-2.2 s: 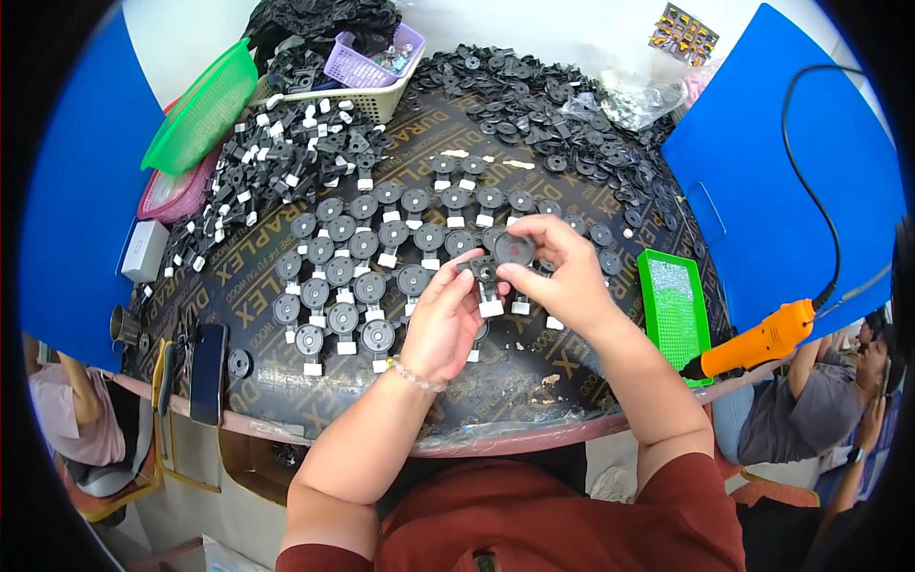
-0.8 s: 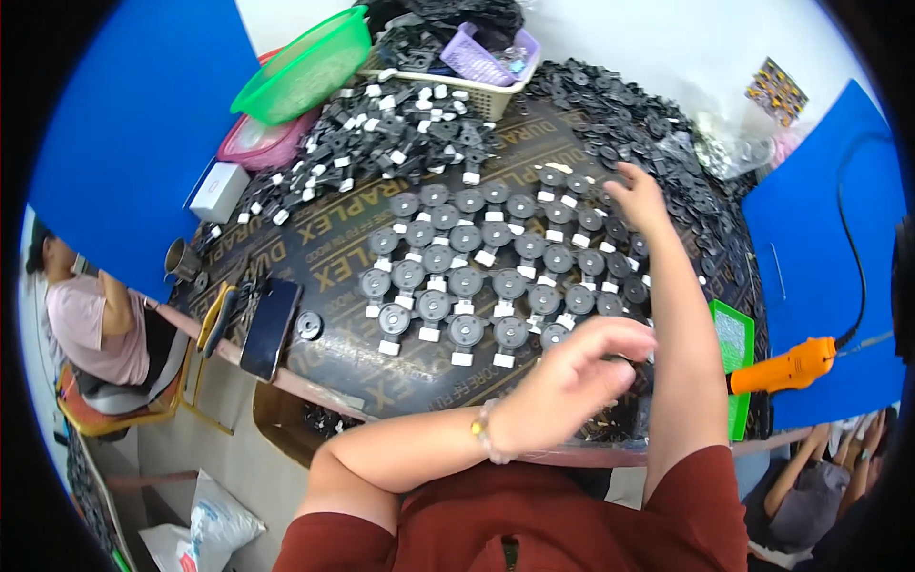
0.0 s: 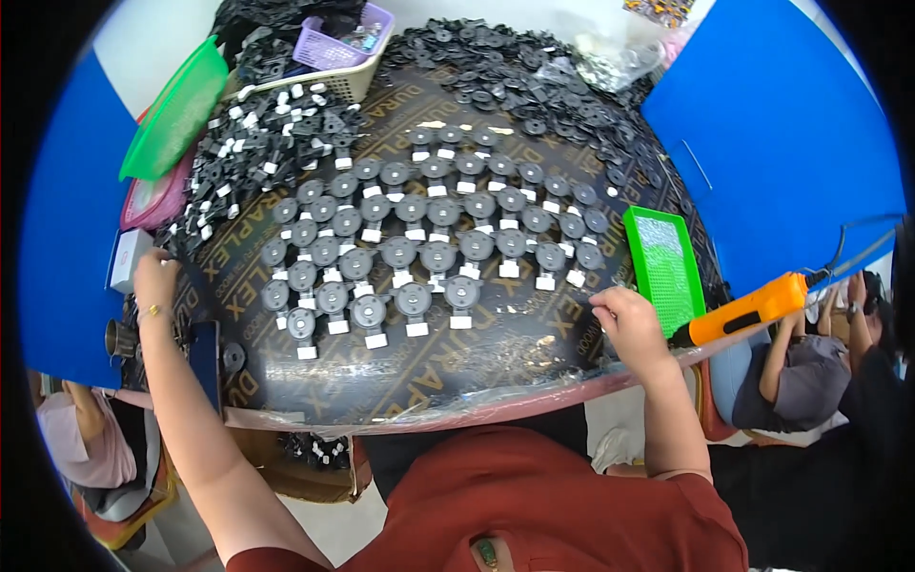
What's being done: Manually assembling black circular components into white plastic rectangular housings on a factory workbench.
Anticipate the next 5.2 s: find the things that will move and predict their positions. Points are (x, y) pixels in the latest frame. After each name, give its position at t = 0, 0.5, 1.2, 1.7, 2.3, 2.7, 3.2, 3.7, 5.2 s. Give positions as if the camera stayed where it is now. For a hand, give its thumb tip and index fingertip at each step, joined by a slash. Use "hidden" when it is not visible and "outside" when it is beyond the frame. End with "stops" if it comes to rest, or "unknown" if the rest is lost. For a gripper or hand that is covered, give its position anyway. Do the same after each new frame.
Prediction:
black bracket with white end: (166, 257) (452, 209) (489, 263) (474, 270) (472, 266) (475, 255) (481, 257) (488, 271) (541, 163)
black plastic disc: hidden hidden hidden hidden (610, 159) (516, 221) (510, 237) (502, 250) (558, 149)
left hand: (175, 260)/(171, 254) (452, 235)/(437, 217) (503, 279)/(493, 236) (486, 262)/(487, 242) (479, 252)/(482, 237) (460, 240)/(477, 223) (464, 240)/(485, 226) (476, 245)/(493, 230) (480, 363)/(567, 310)
right hand: (597, 311)/(597, 303) (614, 332)/(613, 334) (522, 275)/(525, 262) (615, 193)/(609, 180) (609, 175)/(616, 159) (522, 241)/(520, 192) (521, 262)/(518, 239) (512, 271)/(514, 228) (550, 161)/(560, 125)

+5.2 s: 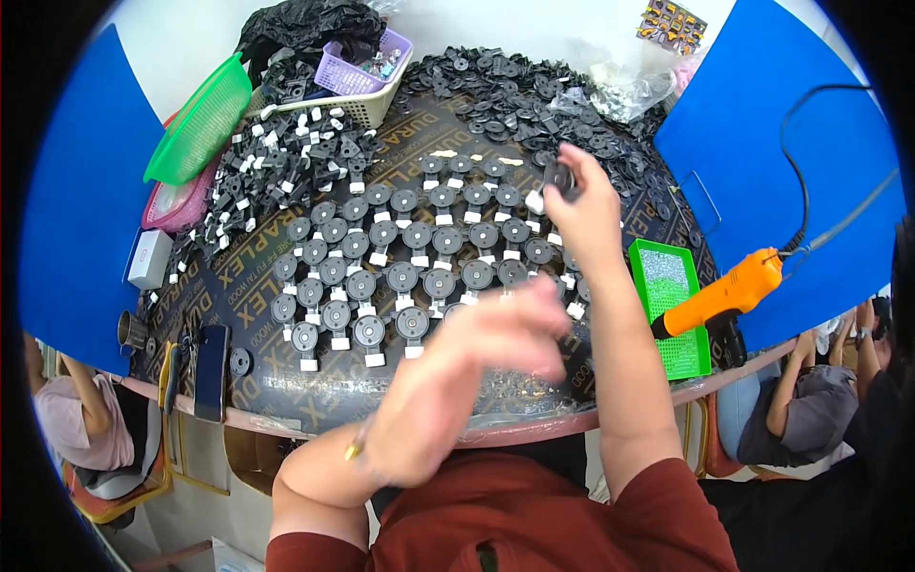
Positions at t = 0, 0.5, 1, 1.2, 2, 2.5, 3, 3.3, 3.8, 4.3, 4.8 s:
black bracket with white end: (543, 193) (522, 180) (523, 185) stops
black plastic disc: (560, 179) (526, 167) stops
black bracket with white end: hidden hidden hidden hidden hidden (273, 280) (273, 280) (276, 279) (221, 239) (497, 273) (503, 299)
black bracket with white end: hidden hidden hidden hidden hidden hidden (206, 272) (259, 286) (203, 269) (467, 282) (471, 292)
left hand: (439, 383)/(538, 339) outside unknown
right hand: (551, 191)/(562, 155) (531, 180)/(530, 153) (500, 205)/(498, 162) (531, 271)/(523, 219) (569, 318)/(564, 277) (593, 344)/(584, 308) (586, 343)/(580, 305) (609, 355)/(607, 322) (612, 351)/(616, 350) (588, 339)/(594, 335) (519, 279)/(521, 275)

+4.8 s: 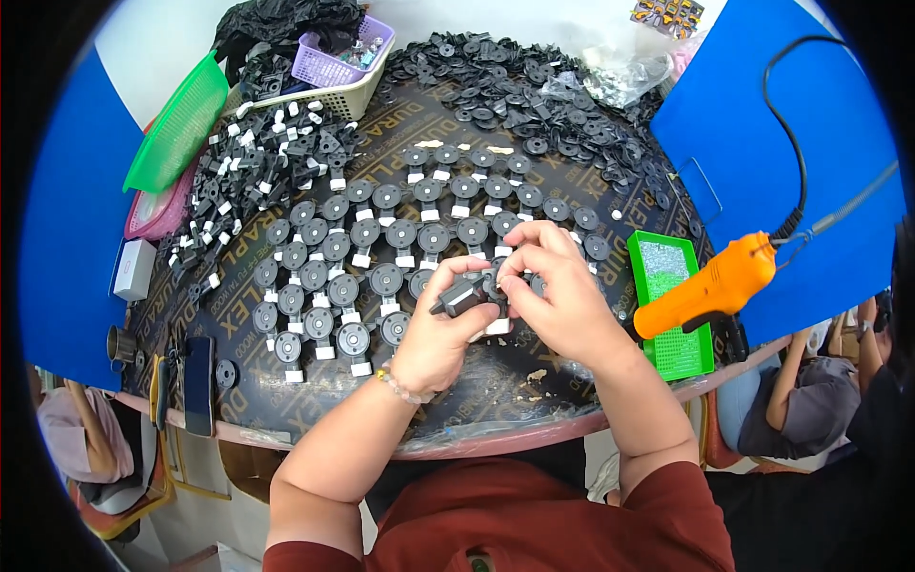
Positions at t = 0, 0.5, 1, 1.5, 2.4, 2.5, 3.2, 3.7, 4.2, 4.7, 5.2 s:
black bracket with white end: (495, 299) (480, 299) (483, 291) (483, 280) (470, 275) (471, 275) (487, 291) (489, 301) (544, 221) (554, 186) (550, 188)
black bracket with white end: (459, 297) (446, 291) (441, 290) (438, 285) (429, 275) (428, 275) (443, 282) (445, 286) (442, 280) (470, 285) (472, 280)
black plastic disc: hidden hidden hidden (613, 177) (538, 197) (531, 204) (495, 267) (494, 278) (559, 202) (557, 173) (554, 174)
small metal bearing: (499, 283) (489, 283) (480, 283) (477, 269) (470, 261) (471, 261) hidden hidden hidden hidden hidden
left hand: (496, 310)/(486, 263) (476, 283)/(482, 265) (467, 281)/(477, 255) (465, 278)/(470, 249) (460, 271)/(460, 243) (459, 271)/(459, 243) (475, 282)/(474, 247) (481, 289)/(482, 250) (476, 280)/(464, 239) (467, 270)/(481, 248) (463, 278)/(472, 241)
right hand: (511, 283)/(512, 278) (637, 200)/(635, 179) (608, 191)/(621, 188) (610, 199)/(618, 186) (554, 192)/(547, 174) (545, 200)/(538, 181) (495, 295)/(502, 243) (496, 306)/(489, 254) (553, 222)/(556, 180) (552, 187)/(553, 160) (616, 315)/(615, 317)

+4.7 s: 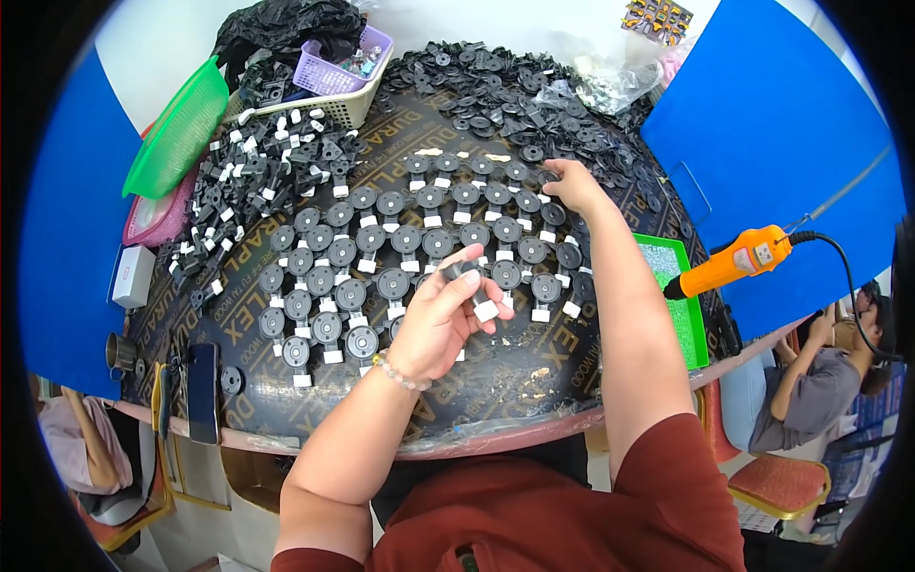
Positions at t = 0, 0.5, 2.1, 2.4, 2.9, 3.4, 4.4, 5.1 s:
black bracket with white end: (473, 286) (472, 282) (478, 304) (474, 297) (471, 283) (476, 290) (483, 287) (486, 314)
black plastic disc: hidden hidden hidden hidden (587, 148) (486, 271) (506, 263) (502, 292)
left hand: (472, 271)/(482, 250) (468, 279)/(474, 244) (486, 290)/(484, 275) (480, 286)/(479, 268) (454, 270)/(467, 253) (460, 265)/(476, 248) (466, 273)/(479, 254) (480, 284)/(499, 270)
right hand: (545, 191)/(545, 165) (611, 312)/(610, 314) (601, 221)/(605, 202) (639, 180)/(649, 178) (580, 161)/(592, 133) (497, 296)/(481, 220) (506, 290)/(510, 269) (514, 317)/(503, 242)

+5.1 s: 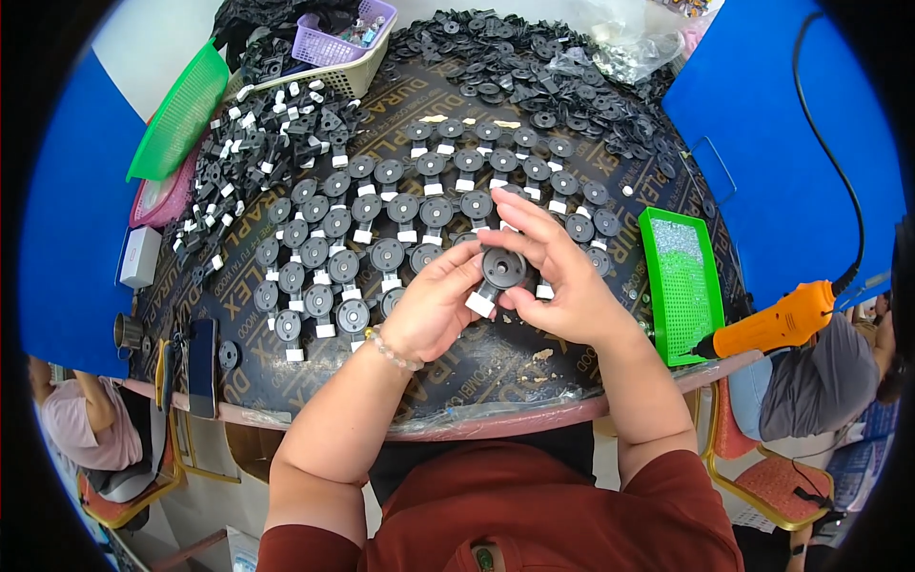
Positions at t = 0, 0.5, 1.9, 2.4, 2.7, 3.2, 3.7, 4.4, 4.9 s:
black bracket with white end: (489, 289) (494, 294) (494, 294) (438, 255) (236, 233) (245, 236) (255, 240) stops
black plastic disc: (503, 266) (507, 269) (507, 273) (441, 229) (236, 216) (243, 219) (251, 224) stops
black bracket with white end: hidden hidden hidden hidden hidden (208, 221) (203, 242) (463, 239) (473, 248)
left hand: (480, 256)/(502, 242) (485, 268)/(508, 247) (481, 260)/(508, 244) (427, 233)/(416, 202) (237, 214)/(229, 208) (219, 232)/(218, 220) (209, 259)/(208, 239) (440, 244)/(453, 200) (475, 263)/(468, 216)
right hand: (514, 294)/(500, 210) (509, 303)/(499, 211) (518, 301)/(502, 206) (551, 258)/(560, 179) (551, 244)/(551, 185) (558, 238)/(556, 187) (597, 255)/(593, 237) (626, 315)/(622, 316) (626, 309)/(619, 301)

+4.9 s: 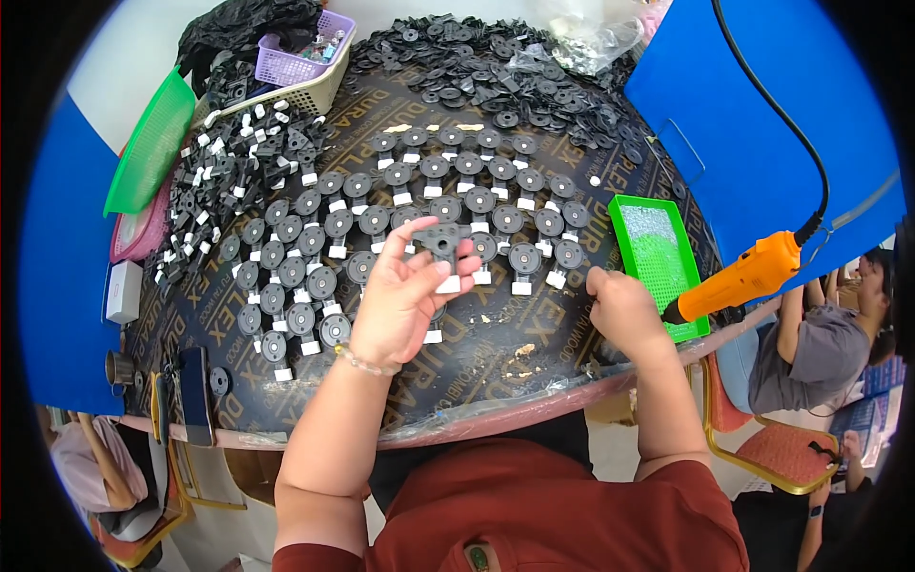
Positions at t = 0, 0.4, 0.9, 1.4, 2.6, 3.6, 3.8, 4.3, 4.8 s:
black bracket with white end: (445, 253) (477, 283) (456, 284) (452, 271) (464, 272) (419, 281) (230, 274) (217, 283) (229, 266)
black plastic disc: hidden hidden hidden hidden (473, 250) (423, 254) (226, 254) (215, 268) (224, 250)
left hand: (447, 267)/(437, 222) (474, 299)/(475, 249) (459, 266)/(461, 252) (442, 254)/(446, 237) (441, 253)/(455, 230) (398, 257)/(396, 227) (223, 255)/(216, 243) (218, 271)/(207, 263) (177, 260)/(172, 243)
right hand: (604, 297)/(596, 290) (499, 278)/(493, 257) (558, 159)/(562, 141) (545, 116)/(546, 116) (468, 282)/(473, 224) (473, 298)/(478, 216) (489, 272)/(498, 200) (494, 255)/(497, 194) (563, 294)/(552, 267)

